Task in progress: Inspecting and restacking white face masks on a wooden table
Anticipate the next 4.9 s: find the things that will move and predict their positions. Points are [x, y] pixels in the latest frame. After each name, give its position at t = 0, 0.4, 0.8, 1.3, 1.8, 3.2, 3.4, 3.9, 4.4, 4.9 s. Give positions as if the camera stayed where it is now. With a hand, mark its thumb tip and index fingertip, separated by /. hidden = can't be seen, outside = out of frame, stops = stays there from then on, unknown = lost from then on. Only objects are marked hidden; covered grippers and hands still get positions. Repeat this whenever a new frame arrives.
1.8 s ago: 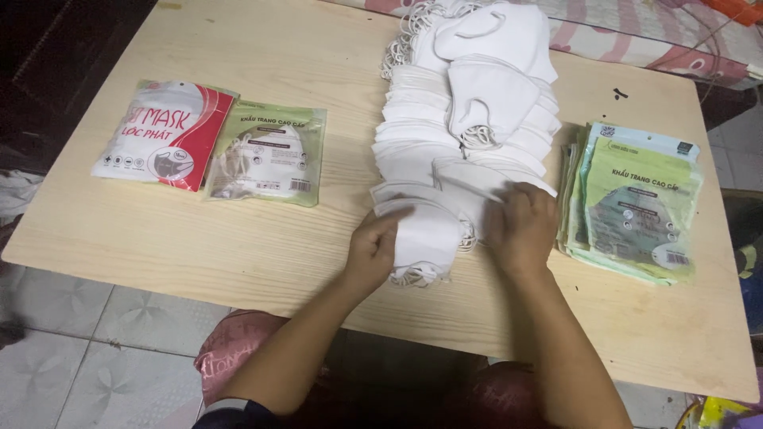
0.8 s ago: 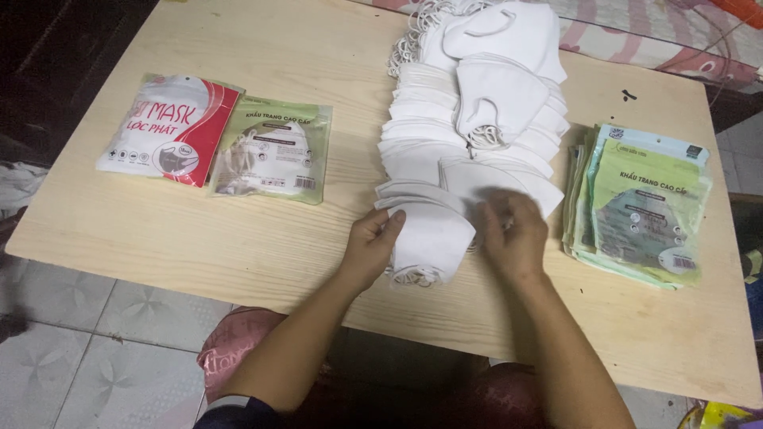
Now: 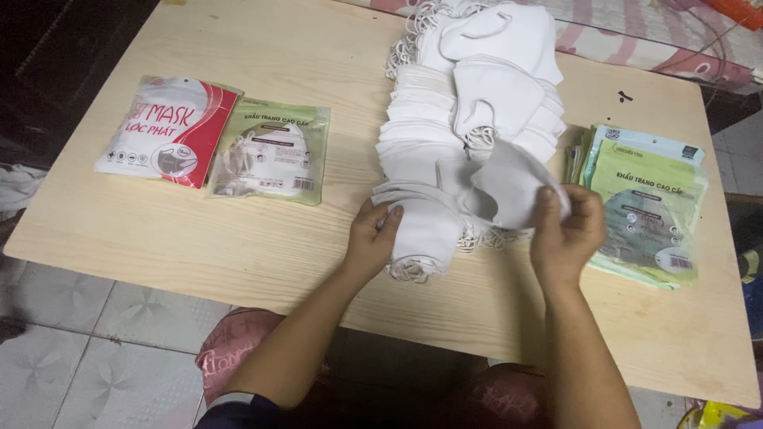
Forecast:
white face mask: [513, 186] [445, 237] [434, 242] [425, 230] [421, 231] hidden hidden hidden hidden hidden
white face mask: hidden [477, 188] [477, 188] [476, 189] [507, 195] [428, 232] [427, 231] hidden hidden hidden
white face mask: hidden hidden hidden hidden hidden [473, 187] [497, 188] [445, 233] [430, 235] [433, 234]
left hand: [397, 207]/[407, 206] [400, 204]/[410, 232] [404, 212]/[416, 230] [389, 207]/[405, 208] stops
right hand: [554, 189]/[564, 191] [466, 222]/[470, 218] [456, 225]/[459, 225] [491, 212]/[510, 178] [551, 195]/[554, 195] [492, 205]/[500, 191] [530, 189]/[535, 187] [467, 211]/[468, 211] [473, 209]/[475, 210] [490, 210]/[504, 183]

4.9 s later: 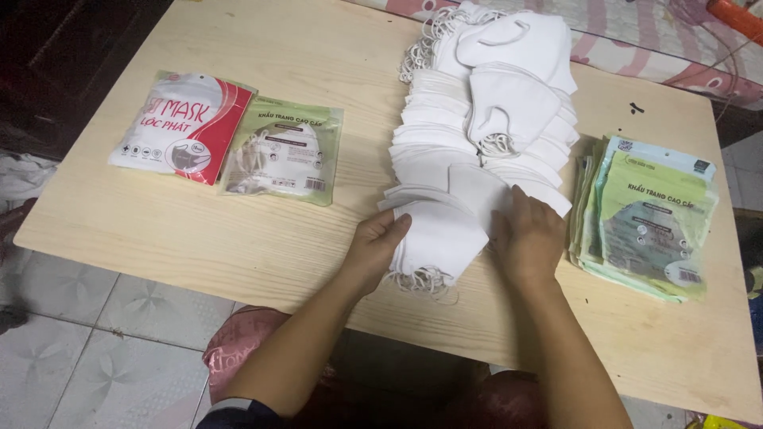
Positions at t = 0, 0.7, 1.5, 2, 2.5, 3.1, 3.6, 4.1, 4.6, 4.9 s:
white face mask: [480, 193] [524, 189] [447, 241] [447, 243] [447, 242] hidden hidden hidden hidden hidden
white face mask: hidden hidden [485, 190] [480, 193] [480, 195] [473, 236] [445, 244] [446, 244] hidden hidden
white face mask: hidden hidden hidden hidden hidden [482, 186] [482, 186] [478, 198] [484, 231] [454, 245]
right hand: [500, 217]/[516, 190] [569, 196]/[576, 198] [475, 226]/[477, 227] [496, 215]/[519, 190] [500, 215]/[505, 201] [501, 221]/[500, 222] [472, 223]/[472, 220] [501, 211]/[508, 206] [516, 215]/[514, 214] [477, 230]/[479, 227]

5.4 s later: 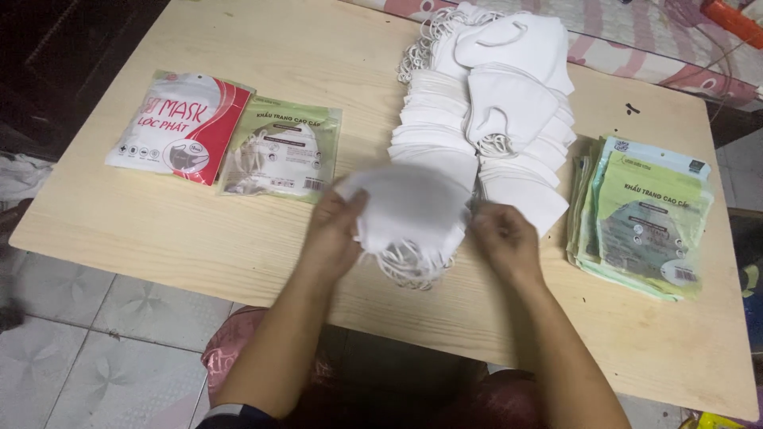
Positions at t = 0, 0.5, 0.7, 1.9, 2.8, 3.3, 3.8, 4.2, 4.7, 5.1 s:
bundle of white face masks: [405, 212] [375, 196] [375, 196] [380, 198] [425, 246] [440, 289] [440, 300] [440, 292] [436, 280] [435, 275]
white face mask: [409, 207] [379, 189] [379, 189] [383, 193] [430, 242] hidden hidden hidden hidden hidden
fanned stack of white face masks: [424, 215] [438, 230] [444, 227] [475, 204] stops
white face mask: hidden [351, 272] [352, 272] [389, 285] [502, 256] [451, 290] [452, 305] [450, 295] [443, 280] [443, 276]
left hand: [364, 190]/[370, 174] [335, 178]/[337, 164] [334, 181]/[338, 167] [340, 185]/[338, 167] [398, 230]/[406, 216] [432, 265]/[445, 257] [432, 262]/[443, 263] [435, 261]/[441, 260] [425, 251]/[428, 247] [420, 252]/[424, 242]
right hand: [472, 214]/[474, 210] [425, 239]/[470, 197] [440, 237]/[467, 206] [394, 310]/[393, 295] [529, 258]/[529, 244] [469, 269]/[460, 259] [453, 282]/[457, 264] [450, 266]/[456, 255] [473, 219]/[485, 207] [478, 217]/[485, 209]

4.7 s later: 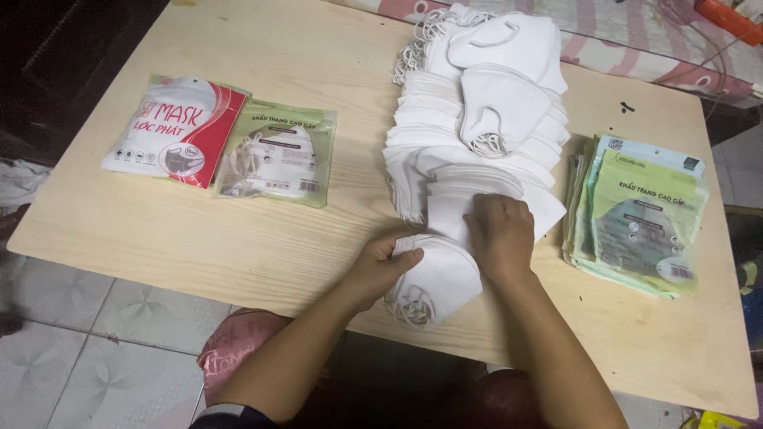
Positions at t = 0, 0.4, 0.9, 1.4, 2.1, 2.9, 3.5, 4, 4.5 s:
bundle of white face masks: [434, 276] [433, 272] [422, 268] [430, 265] [423, 260] [411, 241] [426, 261] [432, 255] [435, 260]
white face mask: [459, 214] [460, 216] [476, 256] [448, 261] [430, 257] hidden hidden hidden hidden
white face mask: hidden hidden [466, 205] [466, 205] [483, 263] [416, 230] hidden hidden hidden
left hand: [423, 248]/[426, 244] [418, 249]/[422, 239] [414, 236]/[416, 234] [410, 233]/[420, 233] [411, 228]/[416, 229] [396, 225]/[368, 192] [391, 217]/[410, 224] [393, 221]/[410, 241] [422, 244]/[431, 234]
right hand: [471, 216]/[483, 204] [475, 214]/[482, 205] [490, 245]/[496, 221] [456, 248]/[456, 235] [496, 240]/[499, 234] [443, 279]/[428, 244] [424, 285]/[432, 252] [440, 259]/[442, 238] [467, 266]/[448, 253]

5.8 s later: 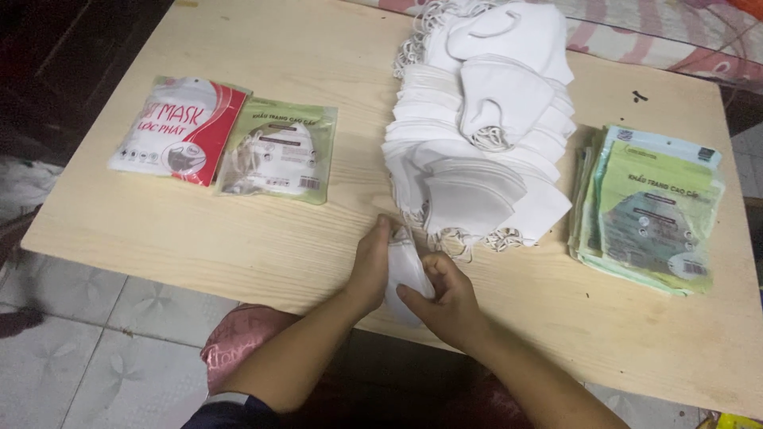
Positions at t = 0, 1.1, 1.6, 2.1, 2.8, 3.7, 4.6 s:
left hand: [384, 217]/[404, 227] [394, 210]/[422, 226] [400, 210]/[425, 223] [394, 208]/[419, 223] [402, 206]/[429, 219] [391, 204]/[416, 220] [395, 204]/[419, 218]
right hand: [405, 289]/[415, 273] [423, 282]/[413, 263] [422, 281]/[423, 236] [414, 289]/[408, 268] [414, 285]/[411, 264] [419, 282]/[412, 247] [417, 288]/[415, 263]

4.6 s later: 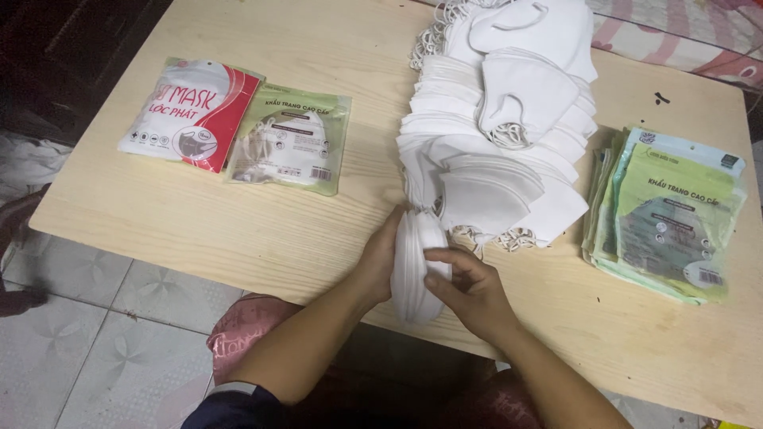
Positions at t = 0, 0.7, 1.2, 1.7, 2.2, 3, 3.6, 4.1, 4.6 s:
left hand: [411, 198]/[433, 213] [412, 198]/[429, 215] [408, 204]/[426, 219] [408, 200]/[428, 215] [407, 203]/[424, 217] [410, 201]/[429, 221] [408, 206]/[428, 222] [412, 202]/[431, 216] [415, 211]/[421, 224]
right hand: [429, 284]/[428, 259] [430, 277]/[428, 249] [433, 273]/[430, 247] [438, 274]/[438, 245] [429, 278]/[432, 248] [454, 260]/[438, 257] [437, 276]/[431, 254] [437, 286]/[433, 254] [448, 262]/[452, 223]

